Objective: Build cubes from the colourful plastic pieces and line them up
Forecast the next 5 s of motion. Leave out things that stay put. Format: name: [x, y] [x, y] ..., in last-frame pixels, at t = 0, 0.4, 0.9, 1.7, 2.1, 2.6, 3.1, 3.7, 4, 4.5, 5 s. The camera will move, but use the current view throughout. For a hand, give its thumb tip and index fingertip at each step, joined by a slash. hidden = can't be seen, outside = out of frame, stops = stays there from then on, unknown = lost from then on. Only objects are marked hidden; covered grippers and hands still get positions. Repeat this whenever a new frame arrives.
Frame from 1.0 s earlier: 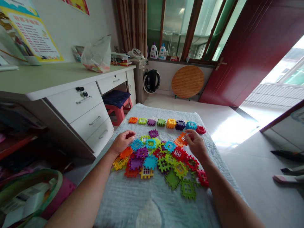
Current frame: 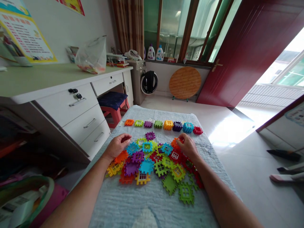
orange plastic piece: [179, 141] [178, 141] [177, 141] [177, 141] [180, 141] [180, 141] [174, 136] [129, 119] [126, 119] [128, 120] [128, 120]
left hand: [131, 140]/[131, 138] [131, 140]/[131, 138] [132, 139]/[132, 137] [131, 139]/[132, 137] [131, 139]/[132, 137] [130, 139]/[131, 137] [130, 139]/[131, 137] [124, 134]/[125, 133] stops
right hand: [177, 140]/[179, 140] [174, 146]/[176, 139] [173, 145]/[175, 139] [174, 145]/[176, 138] [177, 146]/[180, 137] [178, 146]/[180, 141] [172, 141]/[174, 135] [126, 124]/[132, 118] [123, 124]/[129, 118] [137, 117]/[140, 111] [180, 147]/[179, 143]

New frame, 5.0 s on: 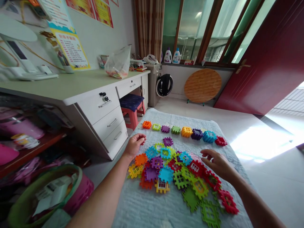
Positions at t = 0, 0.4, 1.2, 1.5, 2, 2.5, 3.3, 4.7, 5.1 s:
solid orange plastic piece: [141, 160] [141, 160] [141, 150] [143, 148] [147, 148] [147, 149] [143, 149] stops
light blue window piece: [152, 153] [152, 153] [152, 153] [152, 153] [154, 149] [159, 152] [165, 145] [193, 137] [211, 133]
light blue frame piece: [165, 153] [165, 153] [165, 153] [165, 153] [165, 153] [165, 153] [165, 143] [193, 135] [211, 132]
left hand: [145, 139]/[146, 137] [147, 139]/[147, 138] [144, 154]/[146, 152] [146, 146]/[147, 139] [152, 152]/[154, 147] [157, 150]/[157, 146] [145, 141]/[146, 141] stops
right hand: [202, 159]/[200, 154] [203, 158]/[201, 155] [203, 160]/[201, 156] [203, 159]/[201, 156] [204, 160]/[201, 156] [204, 160]/[201, 157] [163, 150]/[163, 140] [192, 142]/[192, 133] [213, 137]/[210, 130]

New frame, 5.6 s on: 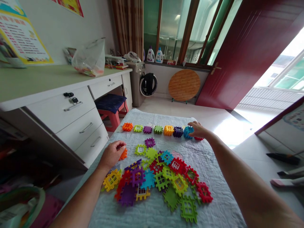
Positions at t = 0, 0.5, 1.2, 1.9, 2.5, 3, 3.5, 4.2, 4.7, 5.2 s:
red window piece: [176, 165] [176, 165] [178, 158] [184, 151] hidden hidden [179, 162] [179, 158] [183, 154] [186, 153]
left hand: [125, 147]/[126, 146] [125, 146]/[125, 146] [130, 151]/[130, 148] [130, 151]/[129, 147] [130, 151]/[130, 148] [130, 151]/[130, 148] [130, 151]/[130, 149] [130, 152]/[129, 148] [130, 150]/[130, 148] [133, 152]/[132, 149]
right hand: [190, 135]/[187, 126] [190, 133]/[189, 123] [177, 166]/[174, 158] [188, 148]/[185, 148] [173, 156]/[172, 152] [174, 150]/[172, 145] [177, 168]/[180, 163] [176, 165]/[180, 158] [181, 157]/[183, 148] [184, 157]/[184, 149]

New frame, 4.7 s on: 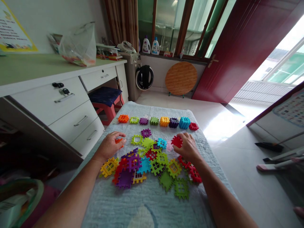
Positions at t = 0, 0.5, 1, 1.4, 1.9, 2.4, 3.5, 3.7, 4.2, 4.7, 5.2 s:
red window piece: [177, 142] [180, 141] [181, 141] [195, 128] [193, 125] stops
red frame piece: [185, 161] [185, 161] [185, 161] [185, 161] [185, 161] [185, 161] [185, 160] [186, 156] [182, 147] stops
right hand: [175, 145]/[177, 137] [178, 145]/[179, 138] [178, 145]/[180, 139] [196, 134]/[194, 125] [195, 129]/[191, 122] [194, 129]/[191, 119] [186, 158]/[188, 157] [188, 153]/[189, 152] [184, 150]/[183, 150] [197, 170]/[194, 162] [201, 180]/[195, 170]

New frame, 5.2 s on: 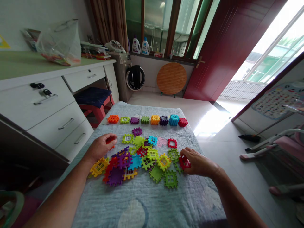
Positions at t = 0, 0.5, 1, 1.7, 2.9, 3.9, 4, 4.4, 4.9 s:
red frame piece: [172, 143] [172, 143] [172, 143] [172, 143] [183, 121] hidden hidden hidden hidden
red plastic piece: [185, 163] [173, 142] [172, 141] [172, 141] [183, 120] stops
green window piece: [173, 155] [173, 155] [173, 155] [173, 155] [173, 155] [174, 154] [173, 153] [173, 141] [172, 143]
green frame piece: hidden [180, 166] [180, 166] [180, 166] [180, 166] [180, 166] [179, 164] [171, 148] [173, 146]
right hand: [188, 170]/[182, 161] [171, 146]/[172, 140] [172, 148]/[172, 142] [171, 147]/[172, 142] [183, 123]/[182, 118] [175, 157]/[174, 151] [174, 153]/[175, 149] [170, 141]/[172, 142] [170, 150]/[174, 141]

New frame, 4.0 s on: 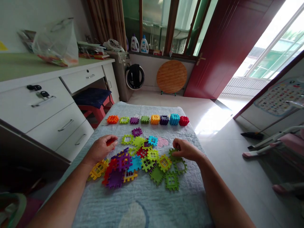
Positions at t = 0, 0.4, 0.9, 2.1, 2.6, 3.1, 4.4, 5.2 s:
green window piece: [174, 154] [173, 142] [173, 143] [167, 141] [167, 141] [167, 143] [167, 143] [144, 119]
green frame piece: [180, 165] [172, 148] [173, 146] [176, 149] [174, 142] [167, 141] [167, 141] [144, 117]
right hand: [174, 154]/[176, 150] [171, 141]/[173, 142] [171, 150]/[174, 141] [177, 154]/[177, 147] [176, 148]/[172, 138] [170, 147]/[166, 136] [169, 147]/[165, 140] [145, 121]/[145, 114]

